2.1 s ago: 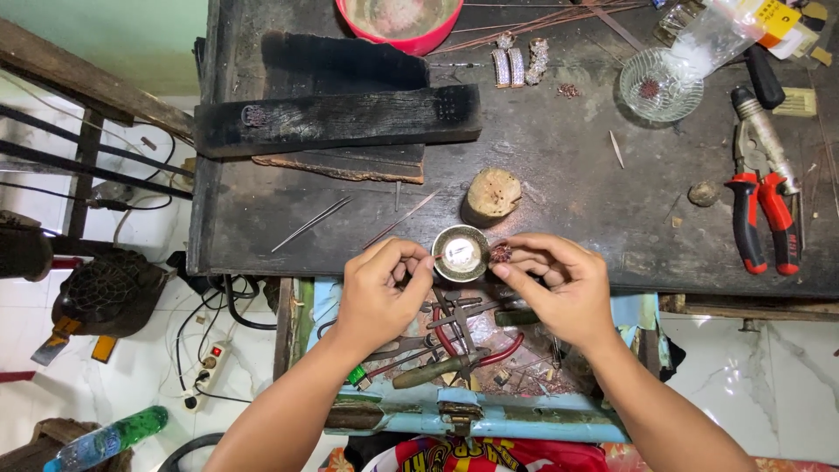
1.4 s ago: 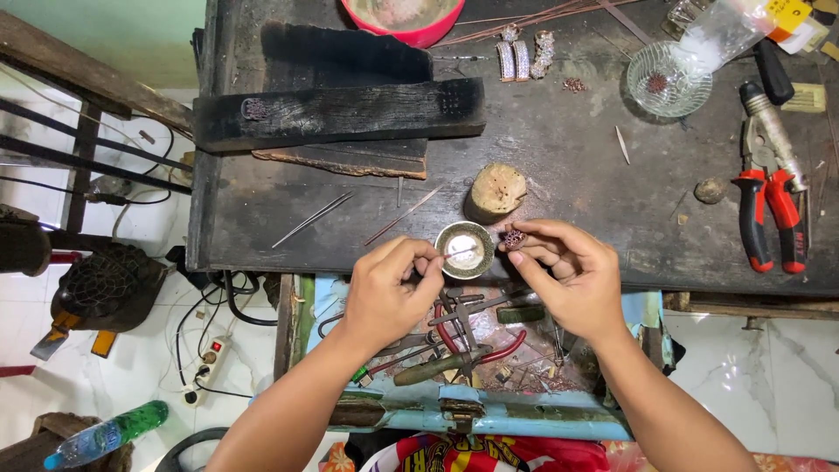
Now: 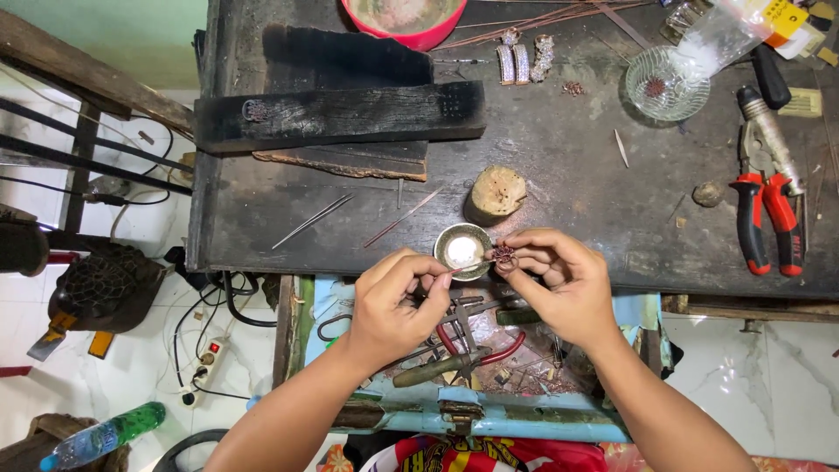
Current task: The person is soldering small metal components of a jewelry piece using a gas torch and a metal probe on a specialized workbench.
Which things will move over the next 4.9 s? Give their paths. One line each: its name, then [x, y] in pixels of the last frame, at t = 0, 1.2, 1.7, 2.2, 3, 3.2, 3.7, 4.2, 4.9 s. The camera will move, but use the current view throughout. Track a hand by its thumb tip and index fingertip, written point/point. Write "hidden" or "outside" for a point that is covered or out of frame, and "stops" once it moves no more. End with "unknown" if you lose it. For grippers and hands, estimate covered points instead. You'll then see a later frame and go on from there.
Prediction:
small round copper jewelry piece: [503, 256] [502, 259] [501, 259] [503, 258] [451, 240] [399, 184] [351, 108] [344, 109] [343, 111]
thin reddish metal probe: [469, 266] [470, 268] [469, 268] [451, 256] [431, 263] [425, 265] [412, 270] stops
left hand: [447, 273]/[445, 277] [449, 274]/[450, 278] [447, 275]/[448, 277] [432, 260]/[431, 264] [389, 247]/[394, 242] [368, 236]/[368, 230] [380, 231]/[372, 222] stops
right hand: [504, 268]/[512, 245] [502, 268]/[510, 246] [502, 269]/[511, 247] [498, 274]/[507, 242] [449, 257]/[454, 222] [393, 200]/[400, 171] [349, 123]/[349, 101] [343, 124]/[343, 104] [344, 122]/[342, 101]

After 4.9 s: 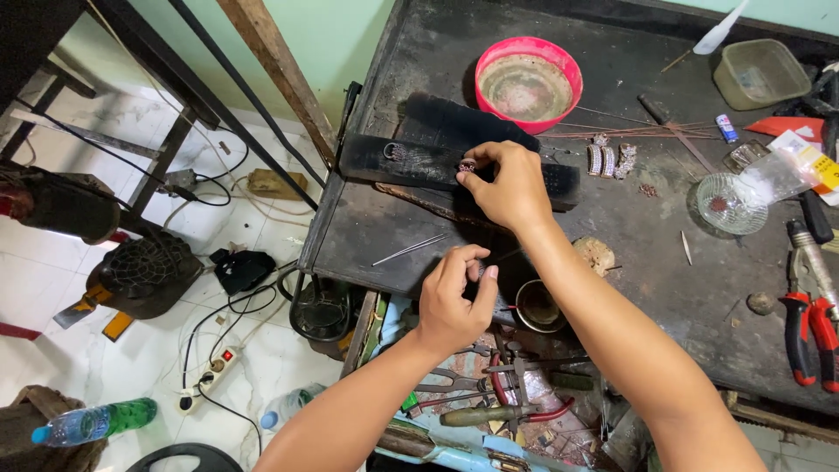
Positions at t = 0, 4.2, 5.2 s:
light blue tool drawer: [516, 395] [539, 372] [590, 426]
left hand: [491, 268]/[487, 256] [178, 324]/[171, 320] [334, 379]/[340, 368]
right hand: [466, 175]/[467, 159] [601, 414]/[624, 400] [366, 420]/[364, 397]

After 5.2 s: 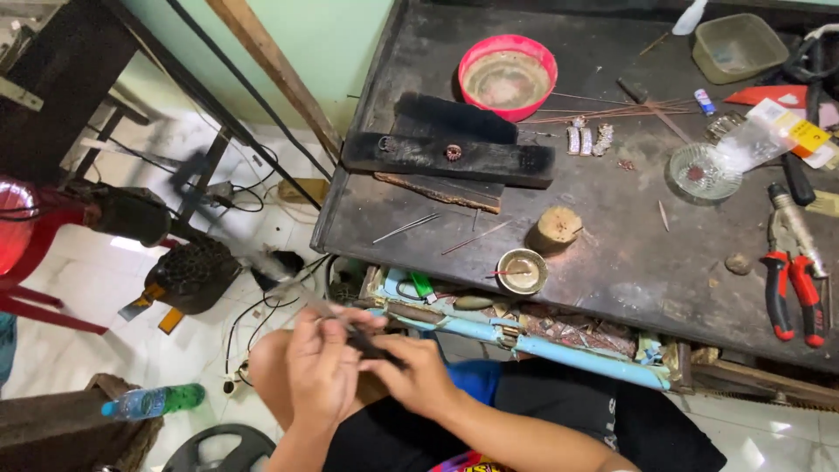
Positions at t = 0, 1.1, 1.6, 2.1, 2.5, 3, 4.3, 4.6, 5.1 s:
metal gas torch: [321, 308] [496, 274] [491, 275] [497, 253] [436, 240] [411, 219] [405, 210] [418, 211] [411, 215]
green lighter: [422, 285] [419, 279] [460, 226] hidden hidden hidden hidden hidden [412, 281]
left hand: [333, 324]/[338, 316] [426, 285]/[431, 284] [454, 203]/[466, 232] [456, 250]/[453, 277] [439, 303]/[437, 285] [402, 276]/[399, 241] [395, 262]/[395, 229] stops
right hand: [363, 363]/[362, 346] [504, 349]/[518, 302] [492, 341]/[510, 292] [484, 329]/[512, 275] [433, 318]/[446, 260] [567, 329]/[576, 295] [589, 303]/[591, 294] stops

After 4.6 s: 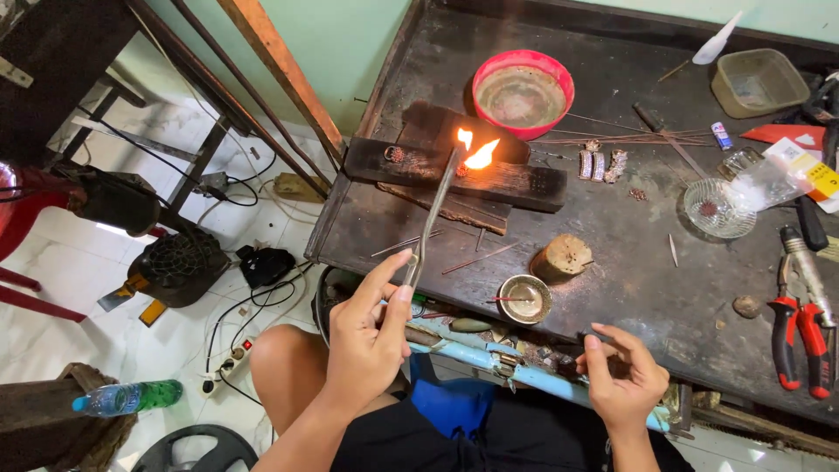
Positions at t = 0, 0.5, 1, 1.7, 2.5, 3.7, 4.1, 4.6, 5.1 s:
metal gas torch: [423, 236] [416, 239] [419, 238] [423, 238] [410, 234] [411, 229] [404, 227] [407, 228] [411, 230]
left hand: [402, 292]/[408, 254] [396, 294]/[401, 254] [404, 294]/[405, 253] [409, 291]/[410, 249] [399, 286]/[400, 246] [397, 292]/[397, 248] [390, 286]/[391, 241] [394, 294]/[391, 248] [399, 287]/[397, 246]

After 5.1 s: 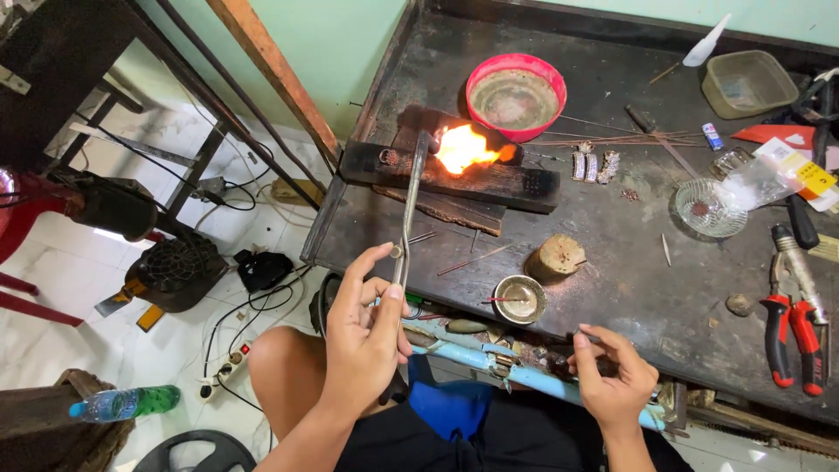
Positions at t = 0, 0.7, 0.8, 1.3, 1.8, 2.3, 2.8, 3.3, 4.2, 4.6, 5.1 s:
metal gas torch: [406, 229] [405, 229] [405, 225] [399, 227] [397, 228] [397, 227] [397, 227] [397, 226] [378, 231] stops
left hand: [394, 286]/[392, 245] [391, 283]/[390, 243] [391, 283]/[389, 240] [387, 279]/[385, 241] [385, 279]/[382, 241] [383, 280]/[381, 238] [383, 280]/[381, 240] [382, 281]/[381, 242] [367, 275]/[362, 240] stops

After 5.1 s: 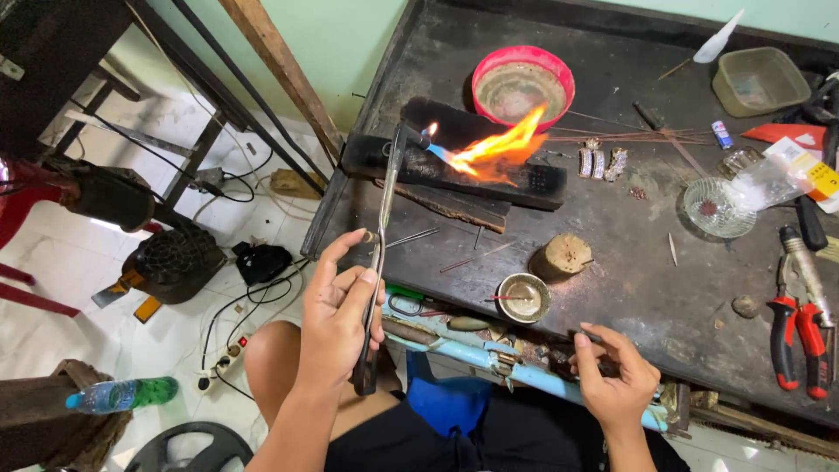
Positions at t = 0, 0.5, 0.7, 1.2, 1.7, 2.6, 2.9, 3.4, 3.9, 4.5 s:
metal gas torch: [383, 226] [376, 227] [380, 227] [377, 228] [380, 229] [378, 229] [380, 230] [376, 227] [389, 227] [489, 260]
left hand: [369, 273]/[365, 235] [365, 272]/[359, 237] [368, 272]/[364, 235] [366, 274]/[362, 238] [369, 277]/[364, 243] [367, 278]/[363, 240] [368, 279]/[363, 240] [363, 276]/[358, 238] [376, 285]/[373, 249] [451, 330]/[474, 294]
right hand: [581, 338]/[584, 330] [452, 413]/[450, 363] [365, 441]/[350, 364] [361, 434]/[353, 394] [368, 428]/[360, 372] [379, 438]/[366, 367] [473, 414]/[470, 347] [546, 364]/[548, 331] stops

